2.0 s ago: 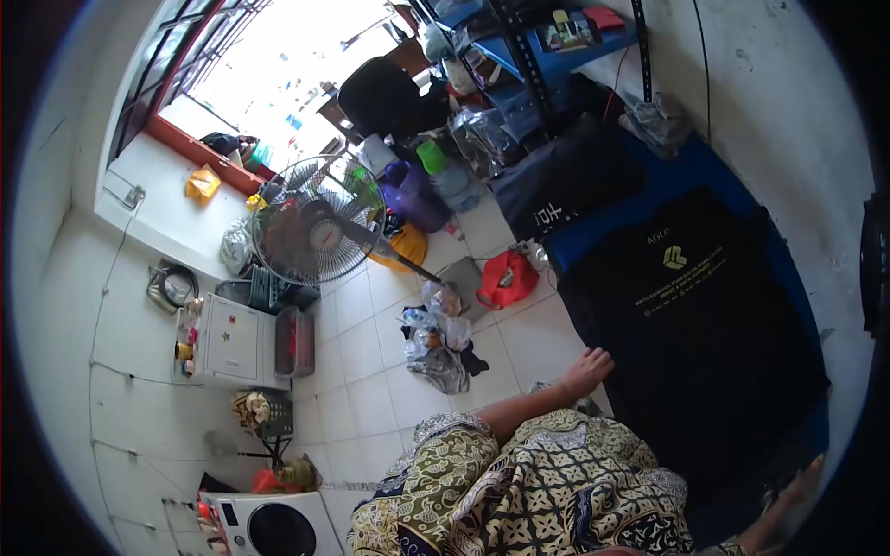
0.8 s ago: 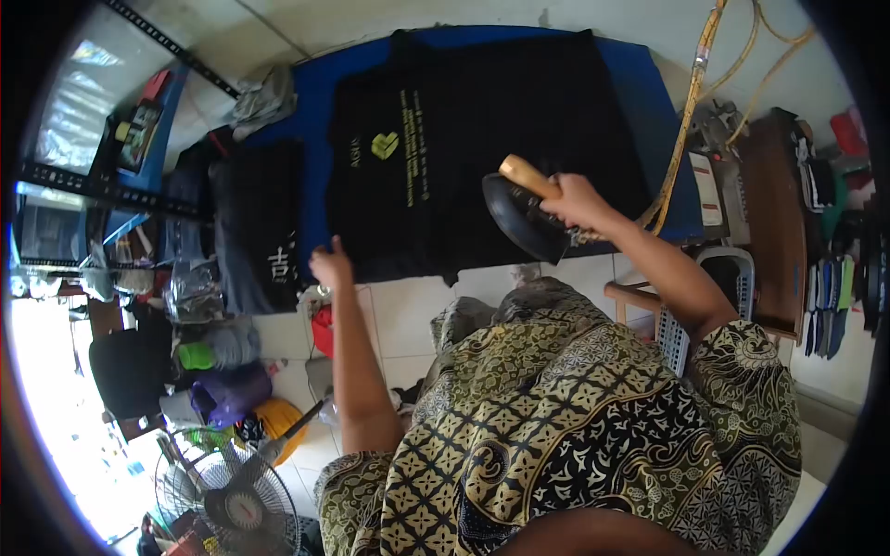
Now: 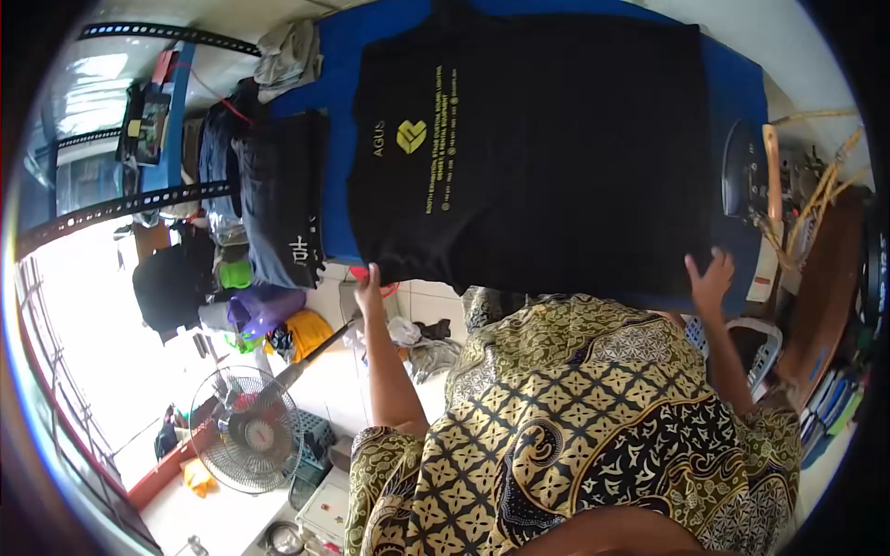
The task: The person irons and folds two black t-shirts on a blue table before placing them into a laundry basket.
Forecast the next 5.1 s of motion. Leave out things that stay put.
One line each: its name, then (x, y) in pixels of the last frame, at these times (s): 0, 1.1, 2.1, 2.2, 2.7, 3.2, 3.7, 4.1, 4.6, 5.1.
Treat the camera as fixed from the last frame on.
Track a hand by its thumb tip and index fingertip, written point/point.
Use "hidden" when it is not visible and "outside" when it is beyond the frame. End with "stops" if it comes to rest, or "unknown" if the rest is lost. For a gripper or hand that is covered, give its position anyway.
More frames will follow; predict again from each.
black t-shirt with yellow KIANDRA print: (528, 156) (521, 113) (542, 148) (544, 145) (543, 143) (547, 138) (568, 135) (565, 134) stops
left hand: (374, 264)/(377, 278) (348, 170)/(350, 178) (481, 211)/(479, 180) (529, 215)/(537, 183) (541, 210)/(548, 183) (700, 202)/(701, 189) (704, 201)/(711, 193) (684, 244)/(695, 213) stops
right hand: (701, 253)/(716, 245) (693, 211)/(679, 169) (703, 250)/(712, 251) (700, 248)/(709, 248) (707, 244)/(715, 244) (730, 218)/(736, 208) (701, 255)/(709, 255) (701, 242)/(709, 244) (701, 245)/(713, 247) (700, 227)/(708, 227)

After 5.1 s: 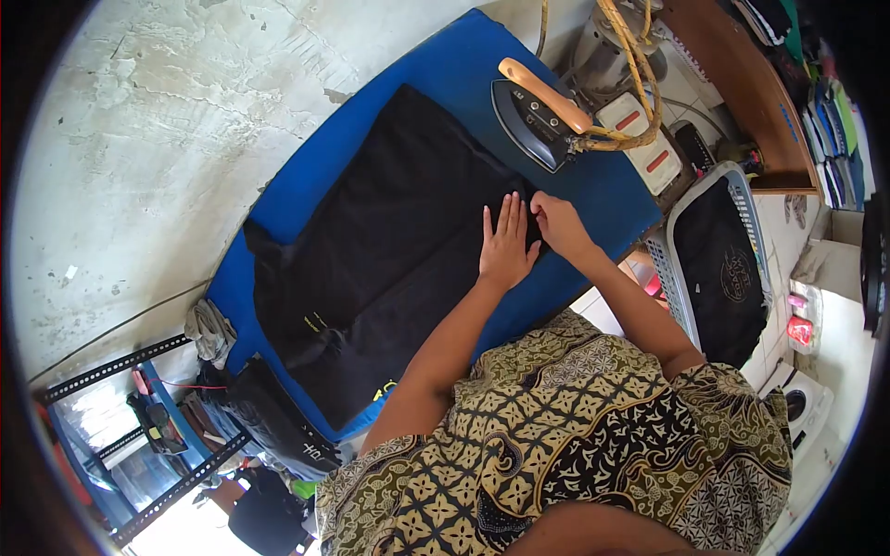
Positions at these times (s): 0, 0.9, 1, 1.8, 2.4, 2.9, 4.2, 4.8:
black t-shirt with yellow KIANDRA print: (396, 250) (389, 251) (391, 250) (379, 282) (379, 282) (379, 282) (371, 289) (359, 301)
steam iron with wooden handle: (535, 117) (535, 117) (535, 117) (521, 132) (491, 262) (517, 131) stops
left hand: (538, 241)/(523, 204) (538, 241)/(523, 200) (538, 241)/(523, 199) (420, 354)/(397, 327) (348, 409)/(320, 402) (332, 370)/(307, 368) (306, 377)/(305, 370) (333, 381)/(314, 370)
right hand: (536, 212)/(540, 206) (534, 205)/(543, 194) (544, 219)/(552, 205) (520, 109)/(533, 110) (511, 249)/(515, 236) (392, 189)/(378, 166) (345, 341)/(359, 326) (336, 384)/(319, 376)

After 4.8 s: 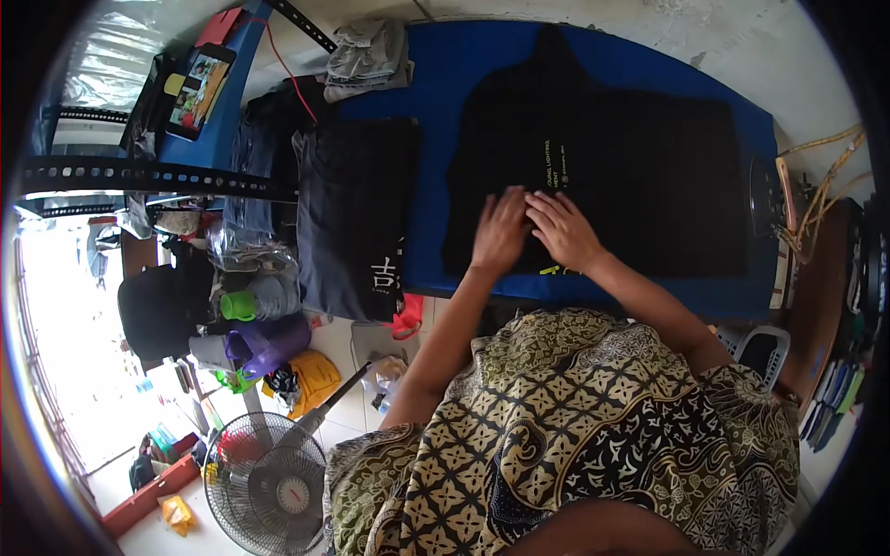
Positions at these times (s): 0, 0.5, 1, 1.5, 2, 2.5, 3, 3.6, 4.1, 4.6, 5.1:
black t-shirt with yellow KIANDRA print: (595, 181) (582, 181) (588, 177) (609, 178) (604, 174) (611, 175) (589, 205) (620, 218) (656, 217) (649, 219) (656, 209)
left hand: (523, 219)/(520, 190) (469, 268)/(444, 249) (445, 265)/(440, 262) (475, 151)/(453, 128) (457, 158)/(444, 151) (453, 151)/(456, 150) (454, 158)/(451, 147) (544, 179)/(545, 155) (616, 248)/(634, 230) (634, 169)/(632, 156) (661, 221)/(669, 195)
right hand: (543, 224)/(540, 201) (485, 188)/(484, 163) (501, 194)/(477, 176) (671, 160)/(678, 132) (721, 116)/(709, 93) (754, 144)/(757, 134) (646, 163)/(659, 166) (695, 268)/(701, 244) (747, 254)/(744, 241) (736, 191)/(741, 202) (722, 205)/(731, 189)

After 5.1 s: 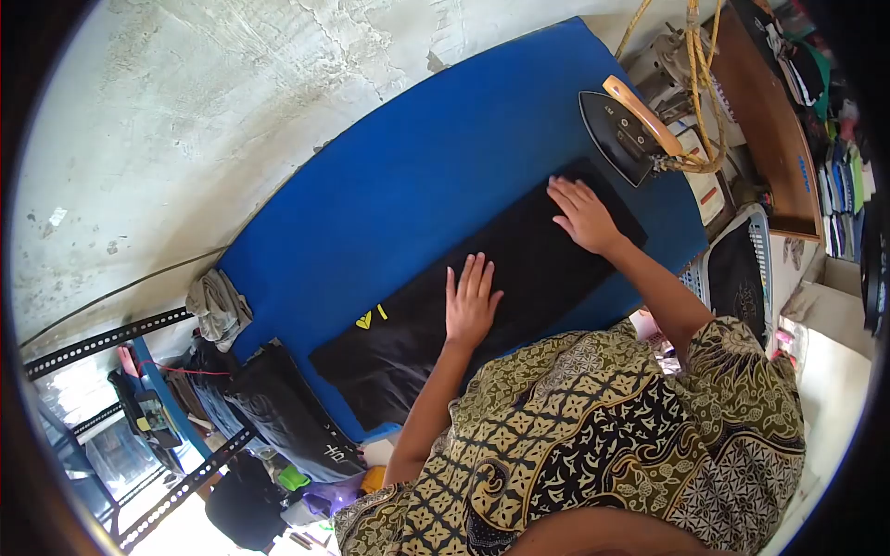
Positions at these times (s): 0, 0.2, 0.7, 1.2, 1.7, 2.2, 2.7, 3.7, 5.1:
black t-shirt with yellow KIANDRA print: (484, 285) (484, 285) (443, 336) (429, 356) (459, 310) (444, 346) (434, 336) (463, 295) (390, 360)
steam iron with wooden handle: (624, 132) (624, 132) (574, 176) (473, 325) (613, 139) stops
left hand: (495, 291)/(485, 263) (500, 329)/(476, 295) (439, 395)/(436, 390) (417, 410)/(400, 411) (400, 415)/(401, 425) (401, 431)/(398, 417) (362, 393)/(357, 389) (522, 360)/(515, 326) (375, 398)/(348, 388)
right hand: (560, 210)/(558, 187) (601, 153)/(605, 117) (578, 166)/(590, 164) (485, 330)/(488, 302) (623, 126)/(632, 127) (440, 401)/(432, 403) (421, 344)/(420, 336) (624, 215)/(636, 199) (450, 311)/(455, 281)

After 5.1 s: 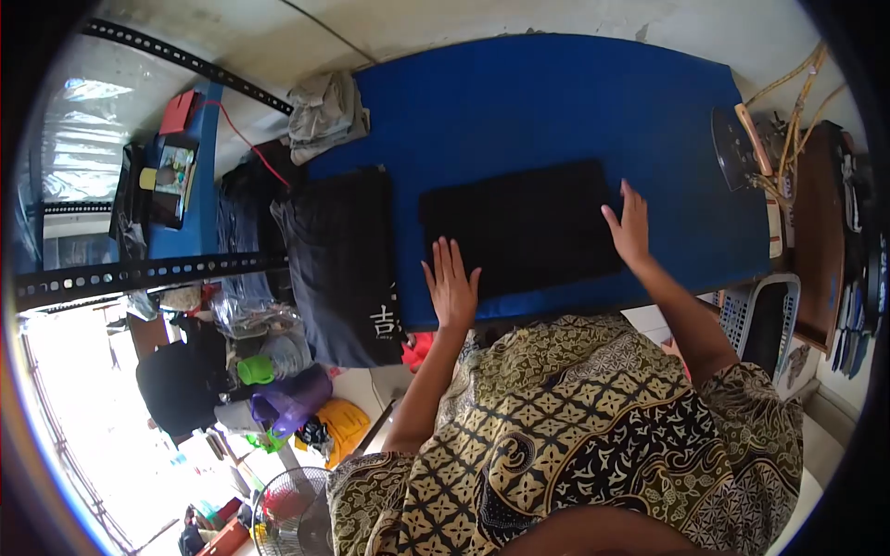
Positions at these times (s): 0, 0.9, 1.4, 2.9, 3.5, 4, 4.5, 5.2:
black t-shirt with yellow KIANDRA print: (520, 229) (635, 170) (635, 167) (647, 171) (602, 220) (326, 295) (342, 276) (342, 276)
steam iron with wooden handle: (738, 146) (738, 146) (718, 130) (713, 218) (737, 202) stops
left hand: (480, 266)/(460, 239) (592, 167)/(578, 157) (573, 97)/(568, 96) (598, 258)/(607, 270) (565, 287)/(568, 284) (310, 403)/(306, 390) (191, 488)/(169, 498) unknown
right hand: (601, 204)/(617, 180) (739, 188)/(740, 166) (730, 118)/(729, 123) (726, 219)/(727, 221) (676, 174)/(656, 182) (347, 177)/(346, 159) (596, 253)/(609, 223) (740, 358)/(744, 359)

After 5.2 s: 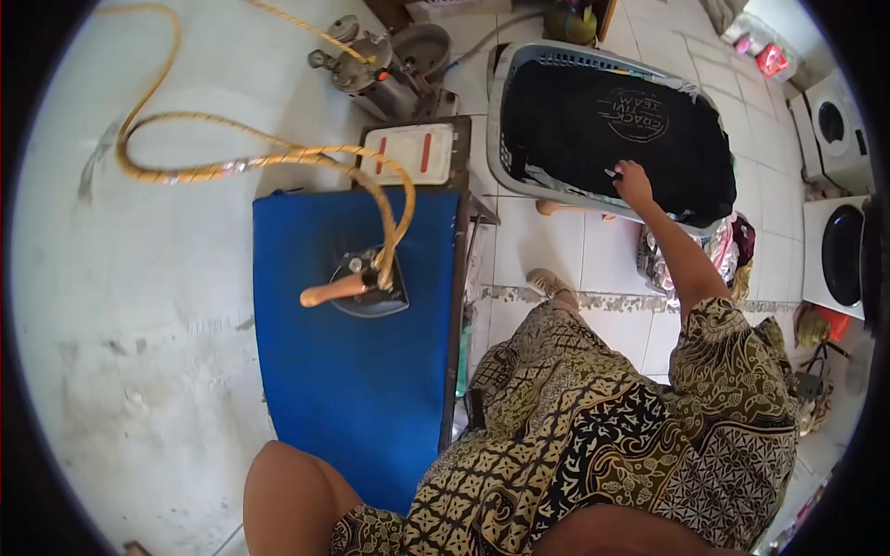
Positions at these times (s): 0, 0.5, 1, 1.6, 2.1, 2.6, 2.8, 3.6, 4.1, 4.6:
black t-shirt with round CRACK TEAM logo: (619, 136) (613, 130) (633, 155) outside outside outside outside outside outside outside
left hand: (222, 518)/(200, 536) (172, 449)/(135, 486) (518, 325)/(532, 287) outside outside outside outside outside outside outside
right hand: (612, 181)/(617, 170) (579, 165)/(578, 152) (571, 332)/(560, 294) outside/(507, 551) (507, 429)/(494, 430) (345, 522)/(327, 514) outside/(348, 550) outside outside outside

